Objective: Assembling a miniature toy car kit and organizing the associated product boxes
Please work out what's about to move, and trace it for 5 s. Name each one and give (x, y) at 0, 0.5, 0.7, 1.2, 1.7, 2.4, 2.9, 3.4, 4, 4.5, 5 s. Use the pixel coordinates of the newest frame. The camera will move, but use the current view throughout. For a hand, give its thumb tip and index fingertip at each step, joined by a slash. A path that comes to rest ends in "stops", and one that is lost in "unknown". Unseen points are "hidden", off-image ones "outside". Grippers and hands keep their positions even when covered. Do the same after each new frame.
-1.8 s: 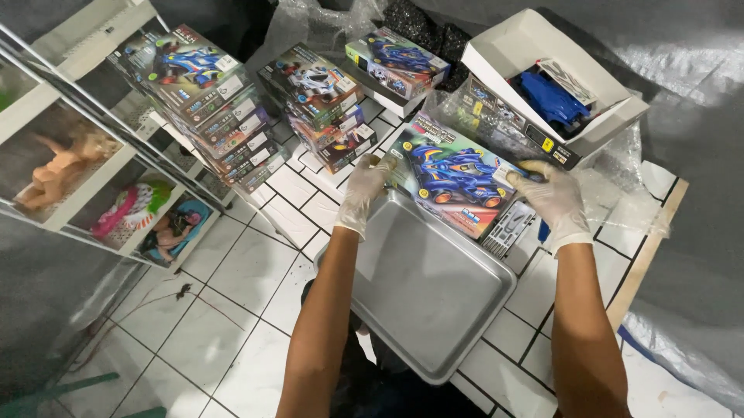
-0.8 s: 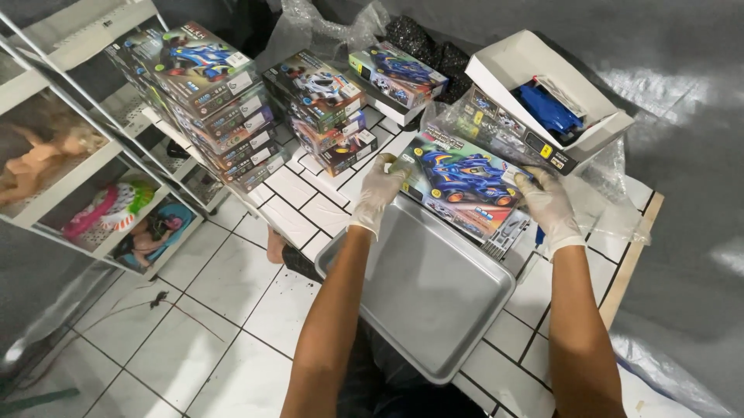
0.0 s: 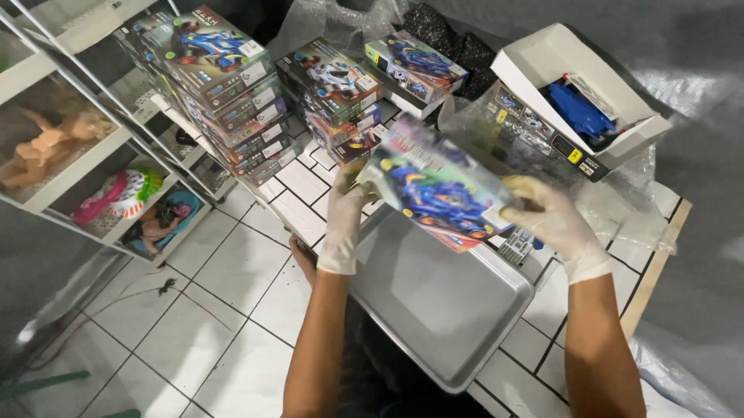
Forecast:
box lid with blue race car picture: (439, 189) (320, 238) (306, 209) (339, 178) (346, 172) (308, 170) (386, 210) (422, 214) (436, 251) (426, 262) (436, 246)
white box base holding red and black car parts: hidden (458, 184) (458, 184) (470, 191) (463, 189) (409, 275) (408, 296) stops
left hand: (374, 187)/(364, 161) (247, 265)/(266, 253) (250, 218)/(236, 215) (316, 197)/(286, 182) (323, 200)/(292, 190) (272, 227)/(247, 201) (337, 253)/(314, 213) (352, 219)/(347, 189) (378, 248)/(376, 210) (335, 234)/(350, 220) (337, 227)/(347, 205)
right hand: (495, 220)/(504, 184) (398, 241)/(389, 238) (381, 237)/(383, 220) (494, 253)/(500, 237) (478, 248)/(480, 246) (463, 343)/(463, 332) (477, 333)/(475, 319) (467, 246)/(491, 196) (494, 295)/(511, 253) (473, 316)/(496, 279) (478, 291)/(510, 261)

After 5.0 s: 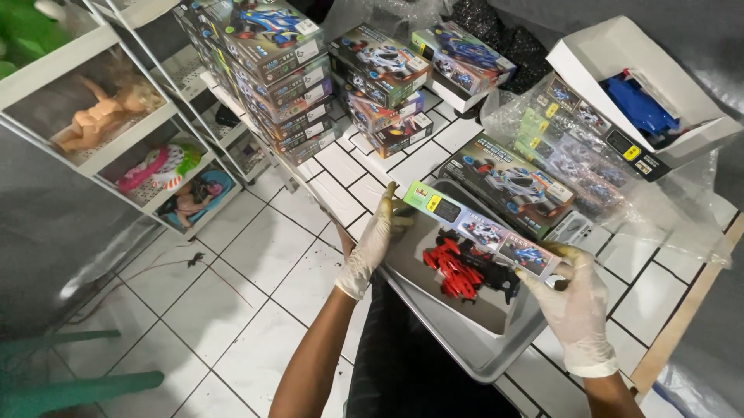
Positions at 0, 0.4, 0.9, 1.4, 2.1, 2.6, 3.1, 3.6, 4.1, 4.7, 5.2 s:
box lid with blue race car picture: (481, 229) (486, 228) (469, 239) (466, 269) (468, 276) (468, 277) (463, 273) (505, 211) (526, 164) (518, 171) (524, 168)
white box base holding red and black car parts: (451, 274) (451, 274) (451, 274) (451, 274) (451, 274) (450, 296) (449, 318) (490, 256) (509, 198) (505, 204) hidden
left hand: (385, 200)/(392, 184) (387, 208)/(405, 205) (382, 222)/(377, 199) (409, 249)/(397, 231) (410, 261)/(404, 234) (413, 300)/(417, 241) (404, 293)/(398, 234) (437, 239)/(422, 186) (453, 169)/(453, 161) (449, 164)/(436, 148) (539, 238)/(568, 194)
right hand: (522, 279)/(558, 251) (521, 280)/(564, 253) (510, 292)/(543, 257) (513, 348)/(524, 310) (512, 294)/(533, 275) (509, 317)/(527, 275) (500, 354)/(521, 296) (544, 289)/(580, 241) (558, 232)/(585, 192) (546, 238)/(569, 195) (550, 242)/(570, 223)

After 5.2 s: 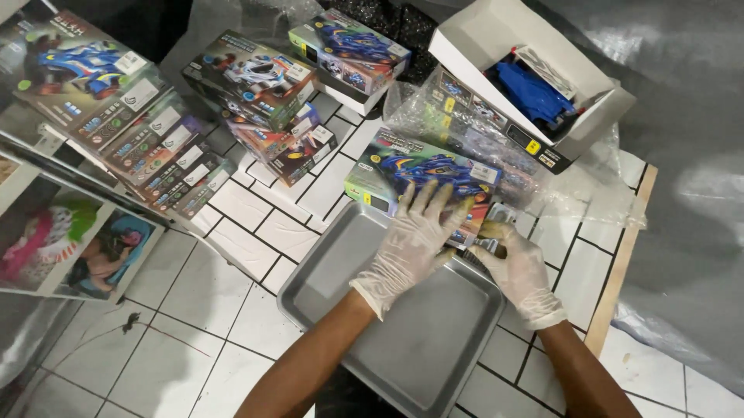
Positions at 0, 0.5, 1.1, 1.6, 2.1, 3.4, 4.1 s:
box lid with blue race car picture: (424, 180) (415, 179) (415, 193) (291, 237) (243, 250) (266, 221) (265, 222)
left hand: (452, 256)/(469, 206) (449, 259)/(456, 205) (356, 201)/(335, 177) (238, 293)/(220, 261) (213, 313)/(192, 294) (248, 278)/(211, 264) (242, 276)/(237, 278)
right hand: (467, 250)/(482, 226) (466, 252)/(476, 225) (462, 250)/(477, 214) (383, 238)/(370, 206) (367, 233)/(359, 212) (455, 205)/(470, 186) (458, 219)/(466, 193)

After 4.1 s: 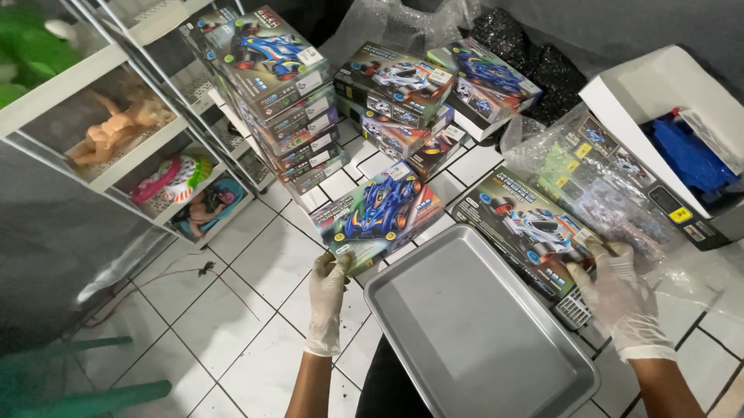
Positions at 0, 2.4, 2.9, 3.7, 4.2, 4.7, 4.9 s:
flip-top box with white race car picture: (525, 230) (525, 230) (525, 230) (525, 230) (525, 230) (548, 216) (518, 203)

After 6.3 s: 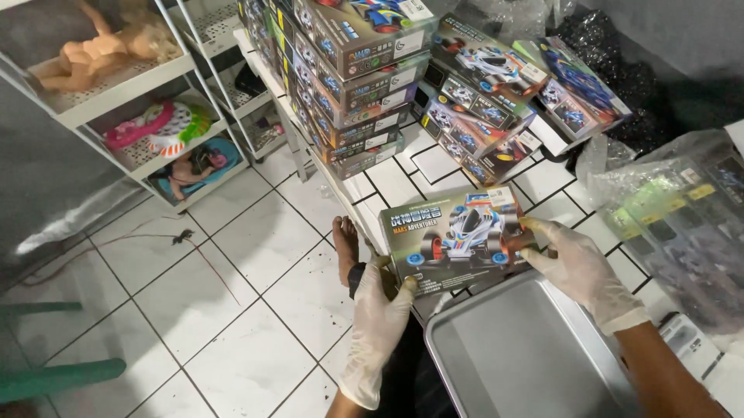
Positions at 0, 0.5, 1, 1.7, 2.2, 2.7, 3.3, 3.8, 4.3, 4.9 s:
flip-top box with white race car picture: (456, 242) (460, 247) (479, 244) (496, 243) (497, 242) (500, 226) (493, 230) stops
red toy race car: hidden hidden hidden hidden (468, 264) (468, 264) (469, 242) (461, 225) (541, 358) outside
blue-handled screwdriver: hidden hidden outside outside outside outside outside (708, 359) hidden outside
left hand: (410, 284)/(389, 256) (411, 286)/(395, 263) (414, 282)/(397, 267) (431, 265)/(411, 257) (415, 201)/(404, 215) (409, 204)/(407, 206) (447, 256)/(441, 224) (467, 210)/(443, 204) (523, 330)/(499, 277) outside/(521, 347)
right hand: (528, 258)/(527, 223) (518, 248)/(526, 233) (532, 251)/(537, 230) (537, 242)/(542, 224) (571, 206)/(559, 189) (545, 193)/(565, 157) (561, 226)/(572, 203) (557, 252)/(556, 250) (609, 324)/(586, 288) (579, 400)/(570, 372)

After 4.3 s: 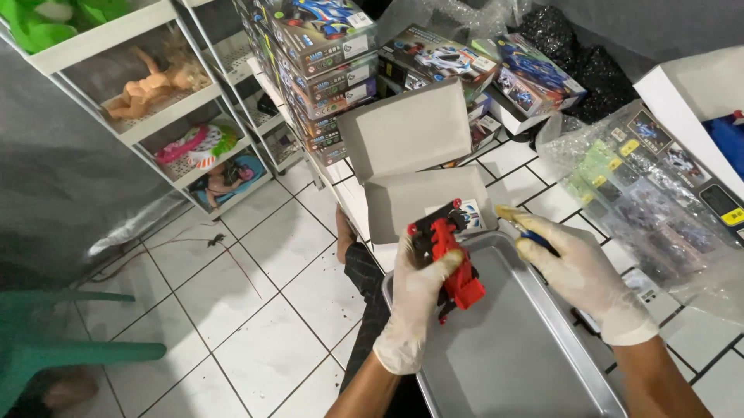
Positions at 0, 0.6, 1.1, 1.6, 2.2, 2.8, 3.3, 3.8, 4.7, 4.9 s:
red toy race car: (449, 258) (452, 306) (450, 308) (447, 310) (445, 327) (444, 331) (448, 343) (450, 330) (457, 346) (453, 351)
blue-handled screwdriver: (532, 237) (493, 272) (491, 273) (526, 307) (512, 325) (512, 323) (523, 375) (542, 352) (533, 345) (535, 358)
left hand: (449, 249)/(433, 213) (460, 320)/(446, 262) (462, 325)/(444, 265) (455, 325)/(437, 264) (457, 343)/(437, 275) (459, 346)/(438, 280) (458, 350)/(440, 283) (462, 345)/(445, 277) (471, 356)/(462, 296) (472, 354)/(455, 296)
right hand: (525, 243)/(509, 218) (485, 293)/(472, 267) (488, 298)/(475, 271) (487, 299)/(473, 274) (482, 313)/(473, 285) (485, 317)/(476, 288) (488, 319)/(479, 296) (495, 319)/(475, 291) (504, 331)/(489, 302) (507, 337)/(492, 305)

